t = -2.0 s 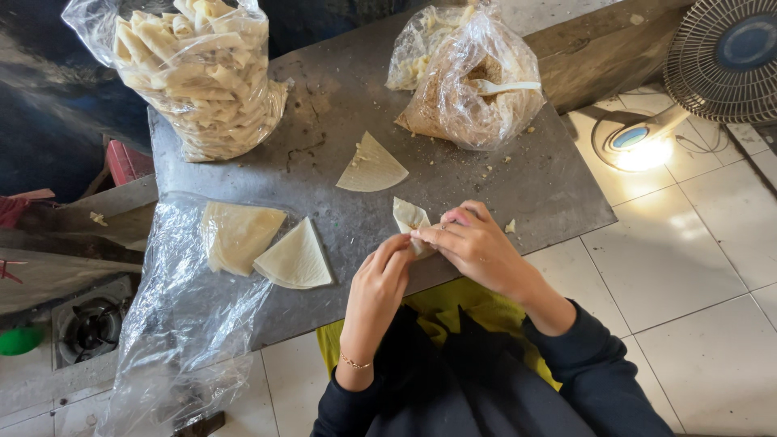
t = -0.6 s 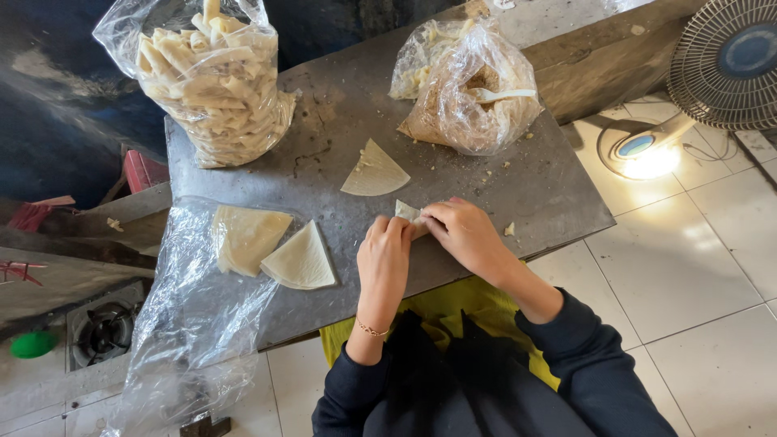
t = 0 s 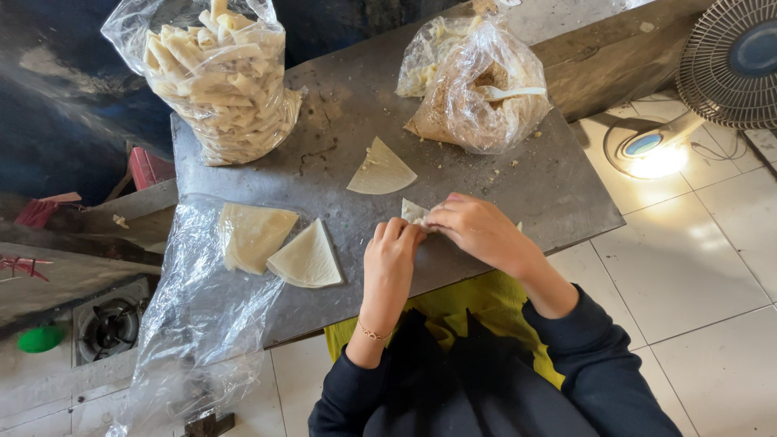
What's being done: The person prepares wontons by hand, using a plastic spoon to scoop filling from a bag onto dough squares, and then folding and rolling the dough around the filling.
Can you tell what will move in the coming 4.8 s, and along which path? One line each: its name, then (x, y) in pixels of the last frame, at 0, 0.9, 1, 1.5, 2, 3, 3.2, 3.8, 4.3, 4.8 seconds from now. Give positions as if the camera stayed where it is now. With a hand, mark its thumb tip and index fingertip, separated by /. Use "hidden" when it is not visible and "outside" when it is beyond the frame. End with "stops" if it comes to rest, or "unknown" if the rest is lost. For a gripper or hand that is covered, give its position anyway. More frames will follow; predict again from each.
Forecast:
left hand: (421, 235)/(419, 231) (418, 230)/(416, 221) (416, 233)/(417, 224) (418, 232)/(416, 219) (418, 236)/(422, 225) (410, 233)/(414, 211) (416, 227)/(414, 212) (418, 231)/(415, 209) (418, 231)/(414, 206) (417, 231)/(412, 201)
right hand: (435, 229)/(429, 222) (430, 225)/(428, 222) (432, 223)/(428, 219) (431, 225)/(422, 215) (440, 234)/(428, 218) (430, 224)/(424, 209) (433, 224)/(424, 208) (437, 224)/(428, 207) (437, 219)/(424, 200) (429, 219)/(422, 185)

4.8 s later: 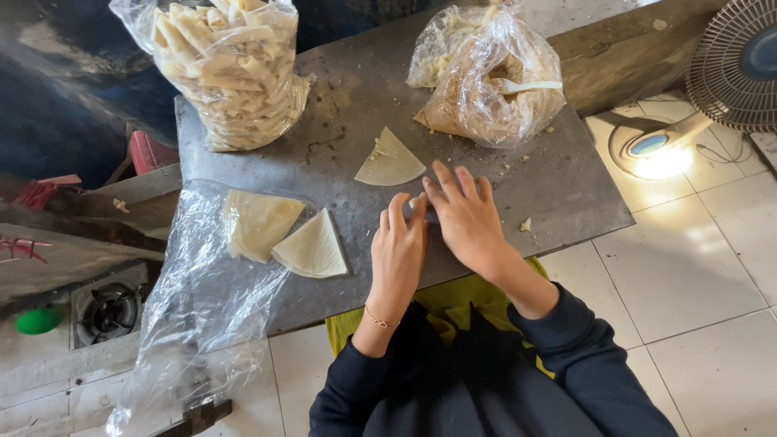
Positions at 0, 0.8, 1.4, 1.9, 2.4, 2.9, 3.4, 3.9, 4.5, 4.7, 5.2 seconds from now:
white plastic spoon: (527, 86) (519, 96) (527, 86) (520, 91) (524, 97) (545, 77) (480, 196) (451, 219) (510, 159) (555, 103) (514, 95)
triangular dough wrapper: (424, 205) (268, 63) hidden hidden hidden hidden hidden hidden hidden hidden hidden
triangular dough wrapper: (388, 161) (388, 161) (390, 163) (392, 160) (391, 154) (431, 214) (433, 221) (428, 221) (432, 220) (436, 222) (438, 223)
left hand: (424, 226)/(420, 196) (250, 78)/(247, 83) (402, 197)/(399, 179) (398, 182)/(397, 179) (396, 174)/(391, 169) (435, 243)/(429, 231) (429, 246)/(414, 233) (392, 245)/(392, 226) (408, 224)/(404, 222) (424, 228)/(424, 223) (425, 242)/(431, 234)
right hand: (436, 215)/(430, 180) (535, 119)/(545, 87) (562, 81)/(563, 78) (543, 94)/(537, 87) (560, 90)/(546, 88) (592, 83)/(578, 79) (522, 192)/(506, 191) (491, 232)/(478, 224) (560, 167)/(544, 164) (604, 108)/(589, 104) (542, 143)/(537, 110)

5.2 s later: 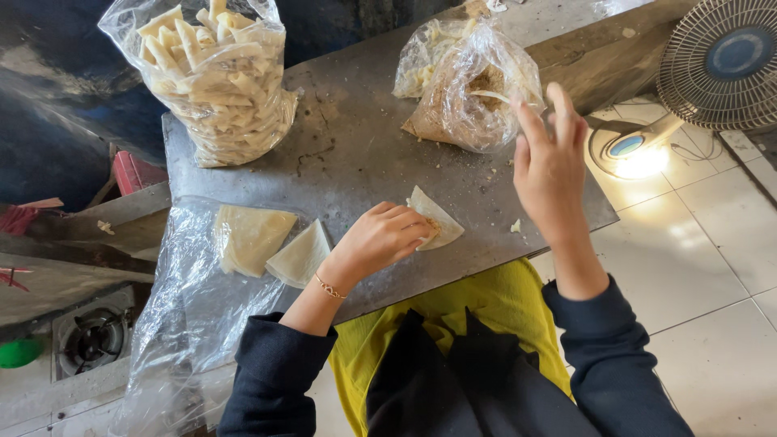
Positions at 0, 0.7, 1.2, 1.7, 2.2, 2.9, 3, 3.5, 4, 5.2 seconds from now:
triangular dough wrapper: (431, 223) (426, 219) (425, 220) (426, 218) (426, 211) (425, 208) (425, 207) (424, 204) stops
left hand: (419, 243)/(426, 234) (418, 242)/(422, 231) (417, 243)/(423, 228) (411, 241)/(421, 233) (425, 241)/(421, 227) (422, 218)/(420, 214) (422, 222)/(419, 217) (419, 224)/(420, 218) (416, 220)/(420, 214) (412, 220)/(414, 211)
right hand: (527, 141)/(521, 110) (453, 242)/(437, 225) (451, 236)/(439, 222) (447, 250)/(436, 231) (442, 226)/(439, 219) (437, 214)/(439, 205) (437, 214)/(439, 206) (436, 221)/(433, 213) (435, 217)/(433, 211) (434, 213)/(428, 204)

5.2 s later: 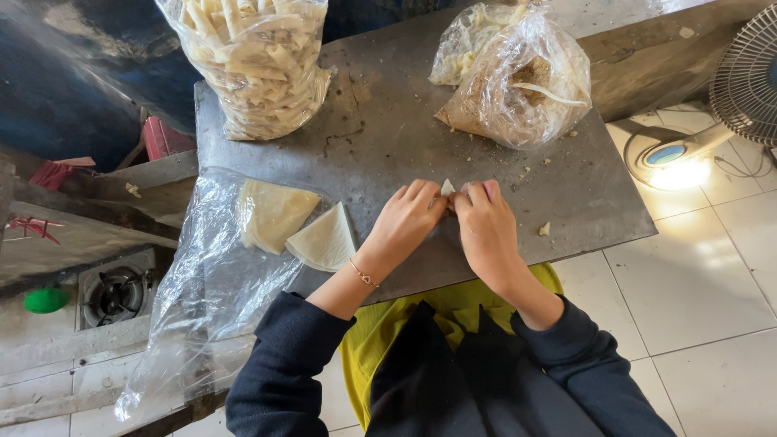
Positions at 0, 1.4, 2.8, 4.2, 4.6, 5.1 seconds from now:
triangular dough wrapper: (325, 242) (325, 242) (325, 242) (338, 242) (339, 239) (410, 237)
left hand: (435, 214)/(438, 205) (434, 210)/(440, 202) (443, 215)/(448, 199) (344, 269)/(342, 253) (365, 274)/(354, 260) (421, 253)/(412, 248)
right hand: (458, 208)/(454, 199) (463, 212)/(454, 198) (503, 213)/(488, 189) (528, 229)/(514, 218) (571, 256)/(547, 231) (573, 259)/(550, 244)

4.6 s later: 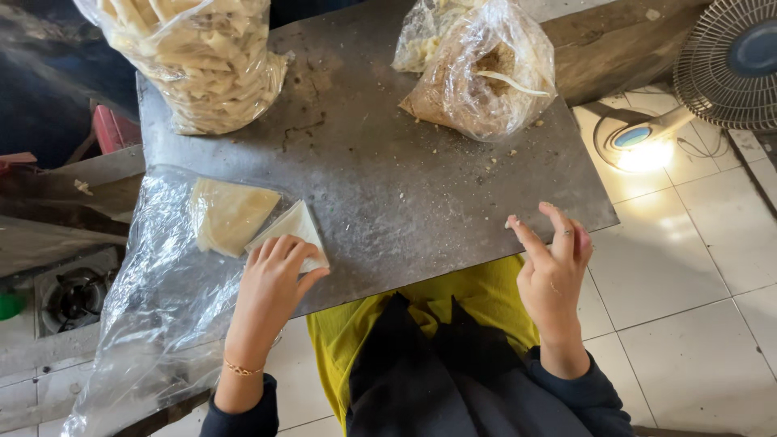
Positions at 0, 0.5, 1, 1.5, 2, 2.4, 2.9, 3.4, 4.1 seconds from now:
triangular dough wrapper: (295, 237) (370, 232) (396, 241) (397, 242) (397, 242) (390, 251) stops
triangular dough wrapper: hidden (287, 240) (287, 240) (287, 240) (287, 240) (287, 240) (287, 242) (287, 233) (384, 195)
left hand: (326, 272)/(313, 257) (383, 250)/(373, 244) (390, 273)/(385, 256) (380, 270)/(380, 258) (383, 273)/(379, 258) (381, 280)/(378, 262) (321, 288)/(303, 264) (299, 251)/(295, 250) (373, 196)/(373, 188)
right hand: (536, 247)/(511, 222) (538, 250)/(515, 236) (472, 250)/(428, 242) (444, 213)/(396, 198) (426, 227)/(385, 213) (474, 197)/(433, 169) (548, 258)/(517, 224) (569, 270)/(538, 254) (430, 166)/(386, 165)

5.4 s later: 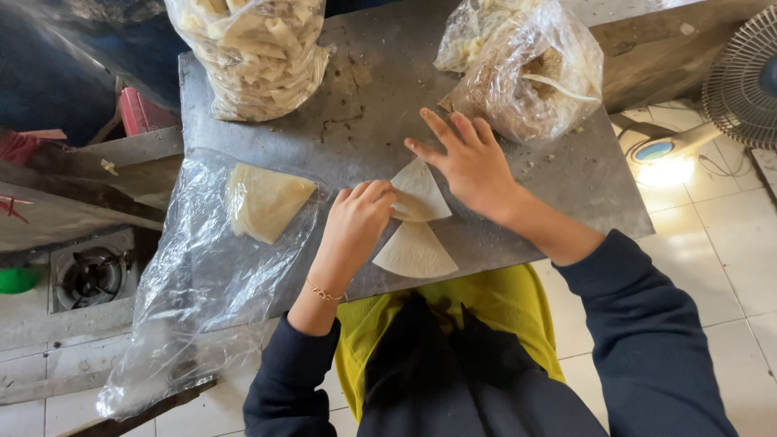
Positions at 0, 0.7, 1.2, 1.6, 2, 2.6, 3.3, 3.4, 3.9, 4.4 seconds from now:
white plastic spoon: (560, 87) (560, 87) (554, 78) (550, 70) (573, 64) (446, 180) (493, 143) (551, 103) (566, 70) (566, 70)
triangular dough wrapper: (418, 194) (412, 196) (412, 190) (421, 178) (421, 178) (420, 177) (420, 177) (421, 176) (420, 173) (421, 167)
left hand: (389, 210)/(394, 202) (389, 212)/(392, 204) (389, 214)/(393, 203) (398, 209)/(402, 193) (397, 210)/(397, 198) (388, 204)/(385, 199) (386, 199)/(382, 185) (388, 198)/(384, 188) (394, 189)/(390, 185) (393, 203)/(411, 187)
right hand: (455, 159)/(410, 143) (588, 54)/(574, 44) (570, 89)/(577, 79) (562, 81)/(557, 70) (616, 71)/(601, 68) (473, 184)/(464, 173) (526, 144)/(515, 142) (590, 107)/(580, 105) (558, 114)/(546, 90) (454, 210)/(436, 183)

